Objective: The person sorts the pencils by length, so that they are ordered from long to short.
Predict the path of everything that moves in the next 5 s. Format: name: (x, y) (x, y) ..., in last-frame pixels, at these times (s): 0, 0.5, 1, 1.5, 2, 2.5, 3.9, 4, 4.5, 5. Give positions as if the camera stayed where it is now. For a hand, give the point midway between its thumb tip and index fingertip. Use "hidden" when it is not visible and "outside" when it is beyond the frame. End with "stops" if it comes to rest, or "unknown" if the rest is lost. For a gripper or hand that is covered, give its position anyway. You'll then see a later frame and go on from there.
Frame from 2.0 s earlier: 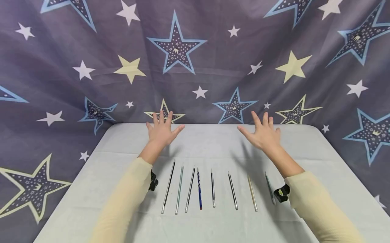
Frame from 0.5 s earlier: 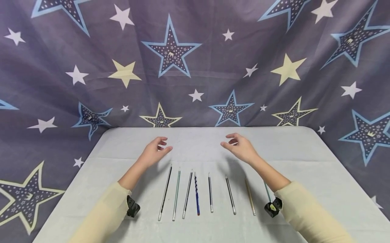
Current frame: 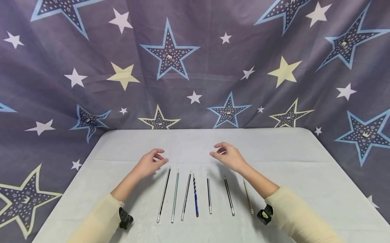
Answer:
left hand: (162, 154) (161, 162) (164, 167) (165, 170) (166, 172) stops
right hand: (209, 150) (198, 161) (188, 168) (179, 174) (173, 178) (170, 181) (170, 185) (170, 185) (173, 182) (174, 183)

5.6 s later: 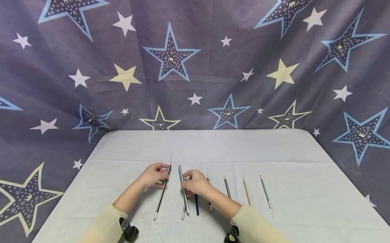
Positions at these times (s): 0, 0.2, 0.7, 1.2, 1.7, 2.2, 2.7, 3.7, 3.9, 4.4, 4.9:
long black pencil: (163, 192) (165, 189) (174, 181) (183, 175) (191, 173) (193, 171) (191, 167) (183, 154) (181, 153) (175, 156) (171, 159)
long teal pencil: (184, 189) (184, 187) (189, 180) (199, 174) (204, 170) (206, 170) (206, 170) (207, 170) stops
left hand: (165, 171) (167, 168) (172, 160) (181, 154) (187, 153) (190, 150) (189, 146) (180, 137) (178, 136) (172, 139) (170, 144)
right hand: (178, 181) (178, 180) (183, 171) (193, 165) (199, 161) (200, 161) (200, 160) (202, 161) stops

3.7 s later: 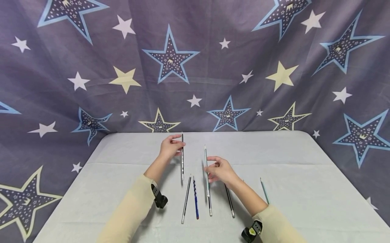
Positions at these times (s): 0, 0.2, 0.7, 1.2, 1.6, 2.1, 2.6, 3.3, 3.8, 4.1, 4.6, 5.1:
long black pencil: (183, 157) (180, 155) (174, 158) (170, 162) stops
long teal pencil: (207, 172) (207, 173) (207, 173) (209, 173) (209, 173) (208, 172) (204, 168) (195, 166) (189, 165) (186, 164) (181, 162) (179, 162)
left hand: (180, 139) (177, 138) (172, 141) (169, 146) (169, 149) stops
right hand: (201, 163) (202, 164) (203, 165) (203, 165) (204, 165) (202, 163) (198, 160) (189, 158) (183, 157) (181, 156) (177, 154) (175, 154)

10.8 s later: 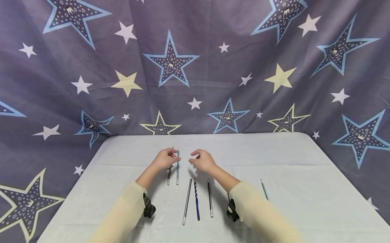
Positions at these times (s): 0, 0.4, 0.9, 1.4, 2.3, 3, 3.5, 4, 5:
black and silver striped pencil: (187, 201) (187, 201) (187, 201) (187, 201) (187, 201) (181, 200) (182, 199) (181, 199) (186, 192)
blue patterned pencil: (197, 199) (197, 199) (197, 199) (197, 199) (197, 199) (197, 198) (199, 198) (201, 196) (206, 186)
left hand: (175, 154) (178, 157) (182, 165) (186, 176) (187, 187) (184, 186) (183, 185) (183, 185) (185, 176)
right hand: (187, 157) (189, 161) (191, 168) (191, 176) (190, 182) (189, 185) (190, 186) (191, 186) (197, 176)

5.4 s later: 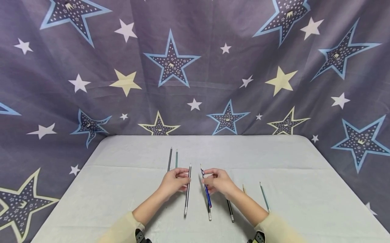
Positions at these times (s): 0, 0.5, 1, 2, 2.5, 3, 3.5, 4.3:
black and silver striped pencil: (188, 191) (189, 189) (190, 188) (185, 182) (184, 179) (184, 176) (184, 173) (182, 168)
left hand: (186, 175) (188, 173) (188, 173) (183, 167) (182, 164) (181, 162) (181, 160) (179, 156)

